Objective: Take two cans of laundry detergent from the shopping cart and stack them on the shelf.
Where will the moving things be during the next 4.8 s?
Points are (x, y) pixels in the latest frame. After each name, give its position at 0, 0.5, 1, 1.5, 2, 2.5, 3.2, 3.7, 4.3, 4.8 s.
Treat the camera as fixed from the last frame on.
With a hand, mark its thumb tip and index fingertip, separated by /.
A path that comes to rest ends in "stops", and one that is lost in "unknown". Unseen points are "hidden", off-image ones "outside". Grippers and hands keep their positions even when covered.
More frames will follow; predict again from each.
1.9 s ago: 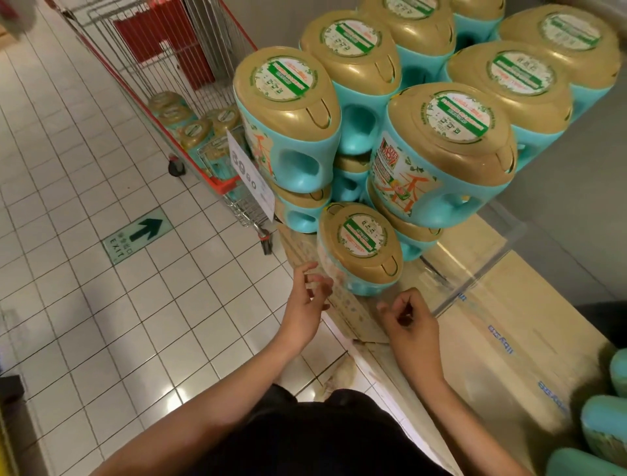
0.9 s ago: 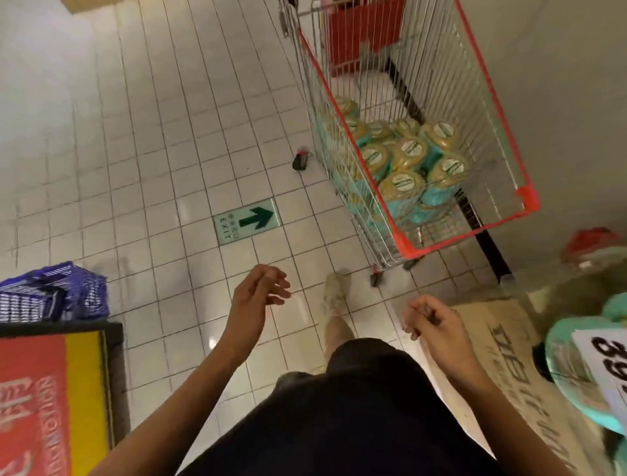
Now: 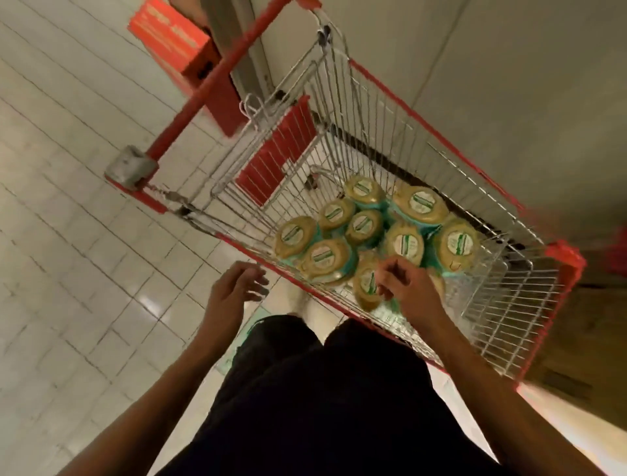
teal detergent bottle with gold lid: (417, 209) (417, 209) (417, 209) (429, 211) (405, 193) (370, 177) (425, 358) outside outside outside
teal detergent bottle with gold lid: (403, 245) (403, 245) (403, 245) (404, 244) (406, 237) (421, 231) outside outside outside outside
left hand: (251, 272)/(263, 277) (360, 205)/(361, 215) (391, 226)/(386, 225) (419, 227)/(439, 192) (398, 214)/(409, 172) (370, 202)/(367, 149) (389, 384)/(468, 329) outside outside outside
right hand: (377, 275)/(378, 278) (424, 266)/(423, 269) (390, 256)/(416, 255) (378, 243)/(423, 238) (381, 243)/(424, 233) (391, 240)/(457, 232) (378, 458)/outside outside outside outside

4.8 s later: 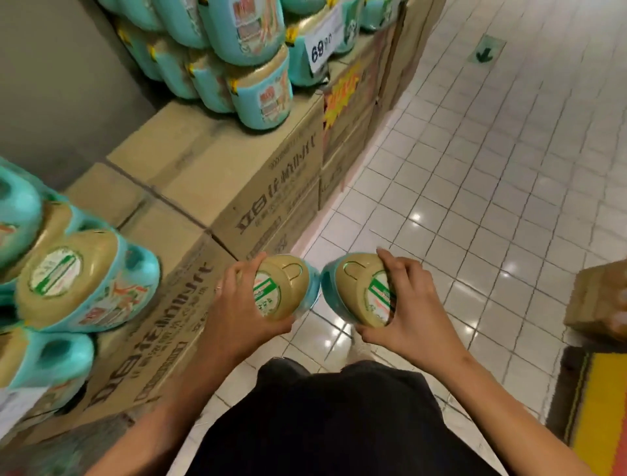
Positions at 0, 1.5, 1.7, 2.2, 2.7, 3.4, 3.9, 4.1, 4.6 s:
teal detergent bottle with gold lid: (282, 288) (126, 152) (117, 150) (123, 144) (124, 146) (50, 113) outside outside outside
teal detergent bottle with gold lid: (360, 289) (95, 155) (69, 146) (34, 133) (34, 129) (42, 127) stops
left hand: (296, 323)/(262, 252) (178, 173)/(103, 157) (166, 170)/(96, 156) (169, 167)/(105, 147) (170, 167)/(104, 147) (109, 144)/(2, 85) outside (4, 266)/outside (61, 279)/outside
right hand: (356, 330)/(381, 249) (127, 158)/(55, 133) (94, 150)/(22, 123) (52, 138)/outside (55, 132)/(7, 92) (134, 147)/(102, 138) (49, 225)/(16, 202) (46, 238)/(7, 213) (79, 245)/(34, 216)

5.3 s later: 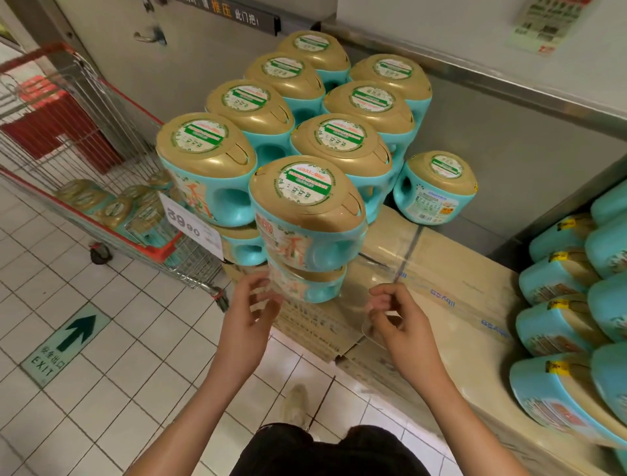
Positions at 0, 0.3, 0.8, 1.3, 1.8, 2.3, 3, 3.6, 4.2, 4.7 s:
left hand: (276, 297)/(272, 274) (291, 361)/(294, 348) outside outside outside outside outside (24, 146)/(29, 148) (76, 195)/(81, 178) (78, 195)/(84, 176)
right hand: (373, 313)/(370, 299) (381, 351)/(378, 346) (350, 467)/(347, 464) outside (93, 390)/(72, 392) outside outside (63, 166)/(70, 161) (82, 208)/(82, 197) (93, 205)/(93, 191)

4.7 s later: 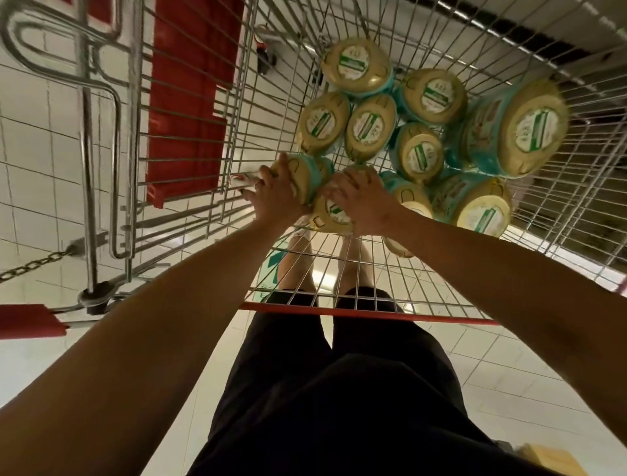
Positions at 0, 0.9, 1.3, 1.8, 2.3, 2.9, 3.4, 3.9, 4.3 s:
teal detergent bottle with gold lid: (297, 180) (411, 227) (608, 446) outside outside outside outside outside outside
teal detergent bottle with gold lid: (341, 203) (534, 377) outside outside outside outside outside outside outside
left hand: (317, 210)/(279, 154) (415, 357)/(469, 196) outside outside outside outside outside outside outside
right hand: (357, 222)/(326, 186) (485, 436)/outside outside outside outside outside outside outside outside

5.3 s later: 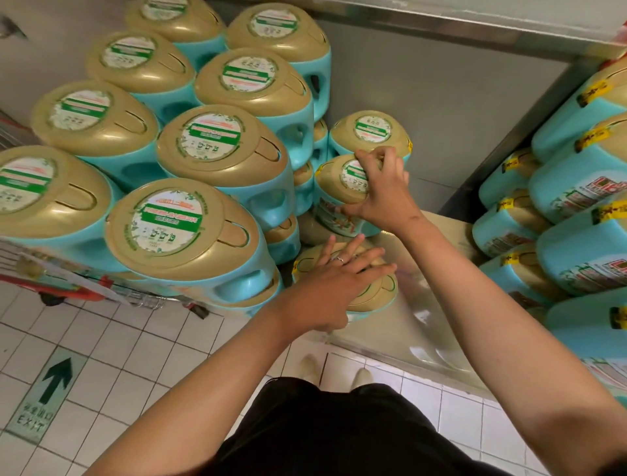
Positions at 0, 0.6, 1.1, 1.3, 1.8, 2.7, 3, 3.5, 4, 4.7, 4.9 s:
teal detergent bottle with gold lid: (348, 282) (346, 251) (345, 239) (345, 240) (346, 237) (346, 237) (346, 237) hidden hidden hidden hidden
teal detergent bottle with gold lid: (345, 191) (359, 184) (359, 184) (359, 184) (359, 184) (359, 184) hidden hidden hidden hidden hidden
left hand: (328, 301)/(392, 261) (358, 272)/(391, 233) (345, 263)/(384, 216) (356, 265)/(382, 223) (331, 284)/(343, 270) outside outside outside outside outside outside
right hand: (335, 210)/(358, 155) (383, 255)/(385, 231) (370, 265)/(380, 250) (369, 265)/(379, 251) (388, 303)/(385, 295) outside outside outside outside outside outside

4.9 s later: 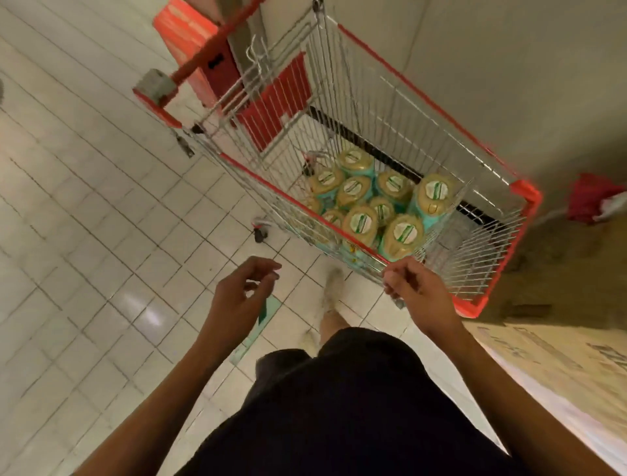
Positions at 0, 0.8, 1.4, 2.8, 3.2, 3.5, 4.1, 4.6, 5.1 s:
teal detergent bottle with gold lid: (360, 228) (360, 227) (356, 234) (396, 214) (424, 359) (467, 458) outside outside outside
teal detergent bottle with gold lid: (433, 197) (433, 193) (430, 206) (412, 341) outside outside outside outside outside
left hand: (270, 277)/(279, 270) (376, 216)/(361, 199) (380, 231)/(354, 203) (374, 218)/(439, 179) (431, 410)/(504, 381) outside outside outside outside
right hand: (386, 275)/(385, 278) (413, 184)/(432, 182) (411, 193)/(446, 176) (397, 308)/(484, 336) outside outside outside outside outside

